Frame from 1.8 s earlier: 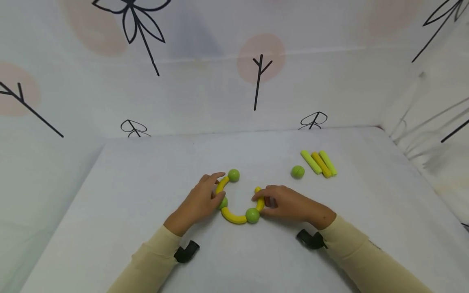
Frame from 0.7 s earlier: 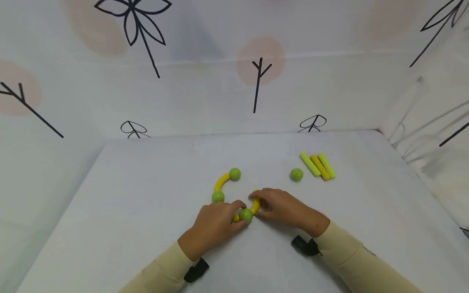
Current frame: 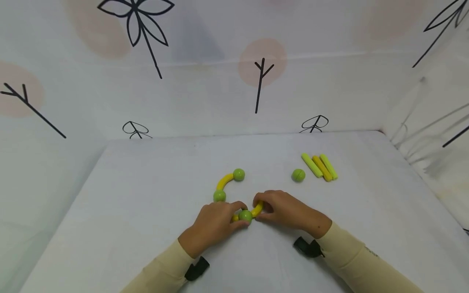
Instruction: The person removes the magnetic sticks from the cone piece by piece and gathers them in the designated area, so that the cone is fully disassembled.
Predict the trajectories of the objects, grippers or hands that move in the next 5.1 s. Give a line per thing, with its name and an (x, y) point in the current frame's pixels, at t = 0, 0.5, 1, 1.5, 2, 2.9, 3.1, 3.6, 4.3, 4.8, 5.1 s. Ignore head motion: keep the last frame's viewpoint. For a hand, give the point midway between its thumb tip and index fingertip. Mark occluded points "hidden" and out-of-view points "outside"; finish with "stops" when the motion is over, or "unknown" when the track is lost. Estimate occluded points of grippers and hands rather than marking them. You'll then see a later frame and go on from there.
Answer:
curved yellow magnetic stick: (259, 208) (263, 206) (272, 204) (286, 211) (285, 217) hidden hidden hidden hidden (285, 216) (285, 216)
green magnetic ball: (245, 216) (246, 216) (246, 216) (246, 216) (246, 216) (246, 216) (246, 216) (245, 216) (246, 214) (268, 177) (291, 157)
curved yellow magnetic stick: (234, 218) (235, 217) (234, 216) (234, 216) (234, 216) (229, 217) (229, 217) (228, 214) stops
left hand: (254, 218) (254, 218) (254, 219) (254, 219) (254, 220) (244, 207) (235, 198) (234, 216) stops
right hand: (262, 216) (264, 214) (274, 211) (290, 218) (289, 222) (274, 216) (262, 212) (250, 219) (251, 216) (274, 179) (297, 160)

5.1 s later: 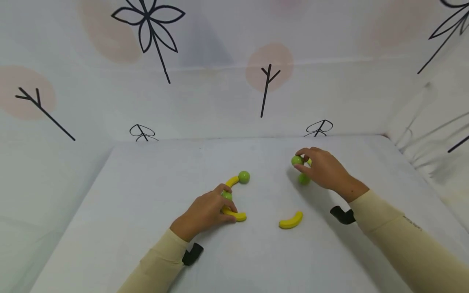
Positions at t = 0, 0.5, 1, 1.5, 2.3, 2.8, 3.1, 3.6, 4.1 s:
curved yellow magnetic stick: (234, 215) (234, 215) (235, 214) (236, 213) (240, 214) (241, 215) (252, 214) (275, 207) (294, 210)
green magnetic ball: (226, 196) (227, 197) (227, 196) (228, 196) (229, 198) (229, 197) (232, 204) stops
right hand: (303, 163) (306, 165) (306, 164) (291, 172) (255, 216) (253, 218) (264, 215) (287, 210) (301, 211)

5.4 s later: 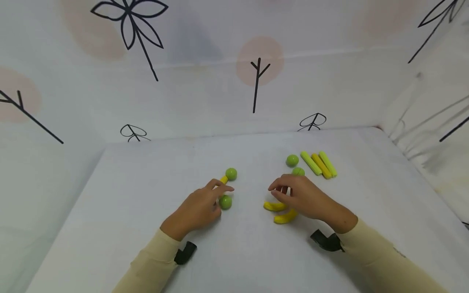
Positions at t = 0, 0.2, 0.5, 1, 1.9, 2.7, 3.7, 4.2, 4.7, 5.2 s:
green magnetic ball: (226, 202) (226, 202) (226, 203) (231, 212) (241, 209) (279, 167) (283, 170) stops
curved yellow magnetic stick: (223, 181) (221, 186) (223, 186) (227, 195) (225, 203) (225, 202) (226, 202) (225, 204) (225, 205) (234, 212)
green magnetic ball: (231, 174) (231, 174) (232, 174) (236, 182) (227, 186) (226, 185) (226, 185) (227, 185) (227, 187) (228, 197)
left hand: (231, 199) (228, 195) (229, 197) (234, 207) (237, 216) (237, 215) (238, 213) (232, 191) (231, 193) (234, 200)
right hand: (278, 194) (265, 196) (249, 204) (245, 214) (248, 211) (286, 168) (290, 169) (262, 183) (246, 212) (247, 219)

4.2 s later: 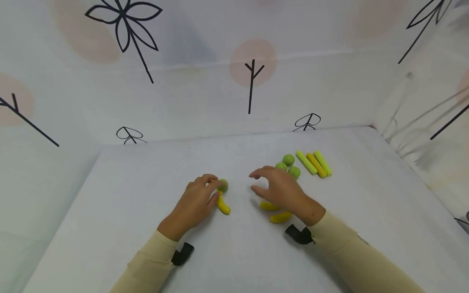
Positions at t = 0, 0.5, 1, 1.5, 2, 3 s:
curved yellow magnetic stick: (221, 204) (221, 205) (231, 212) (233, 216) (238, 220) (269, 195)
green magnetic ball: (223, 186) (223, 187) (224, 197) stops
left hand: (228, 191) (227, 193) (231, 200) (233, 204) stops
right hand: (258, 183) (242, 211) (243, 219) (245, 222) (251, 222) (280, 198)

